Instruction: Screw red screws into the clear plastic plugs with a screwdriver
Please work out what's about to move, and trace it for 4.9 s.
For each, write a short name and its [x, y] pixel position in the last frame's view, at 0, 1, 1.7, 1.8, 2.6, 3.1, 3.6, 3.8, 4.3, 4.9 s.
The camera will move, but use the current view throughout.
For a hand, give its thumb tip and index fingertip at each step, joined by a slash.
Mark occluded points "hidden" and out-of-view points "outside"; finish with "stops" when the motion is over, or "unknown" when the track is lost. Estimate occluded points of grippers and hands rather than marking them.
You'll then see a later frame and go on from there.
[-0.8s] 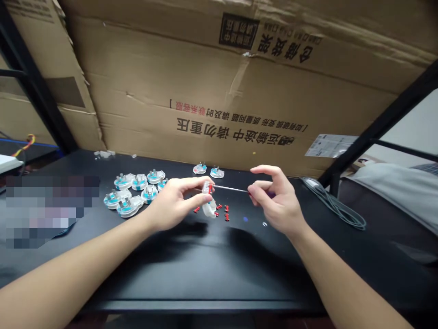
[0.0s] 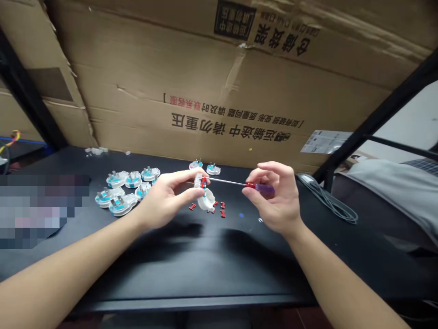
screwdriver with purple and red handle: [243, 185] [232, 192] [225, 187] [225, 186] [224, 191] [236, 184] [240, 190] [241, 191] [241, 193] [230, 198]
clear plastic plug with white and teal parts: hidden [222, 200] [176, 190] [175, 187] [165, 173] stops
clear plastic plug with white and teal parts: [196, 165] [196, 165] [196, 165] [196, 165] [193, 166] [202, 175] [218, 189] [217, 193] [213, 197] [204, 195]
left hand: [206, 191]/[210, 185] [218, 212]/[222, 194] [180, 190]/[180, 184] [176, 188]/[180, 179] [185, 167]/[201, 167] [203, 183]/[203, 174] [210, 185]/[217, 173] [209, 187]/[218, 178] [208, 183]/[216, 181] [207, 194]/[207, 197]
right hand: [245, 187]/[255, 168] [219, 198]/[221, 208] [226, 191]/[220, 195] [226, 191]/[220, 194] [225, 194]/[223, 203] [234, 185]/[231, 197] [242, 189]/[239, 204] [241, 190]/[239, 204] [240, 192]/[238, 206] [228, 195]/[239, 218]

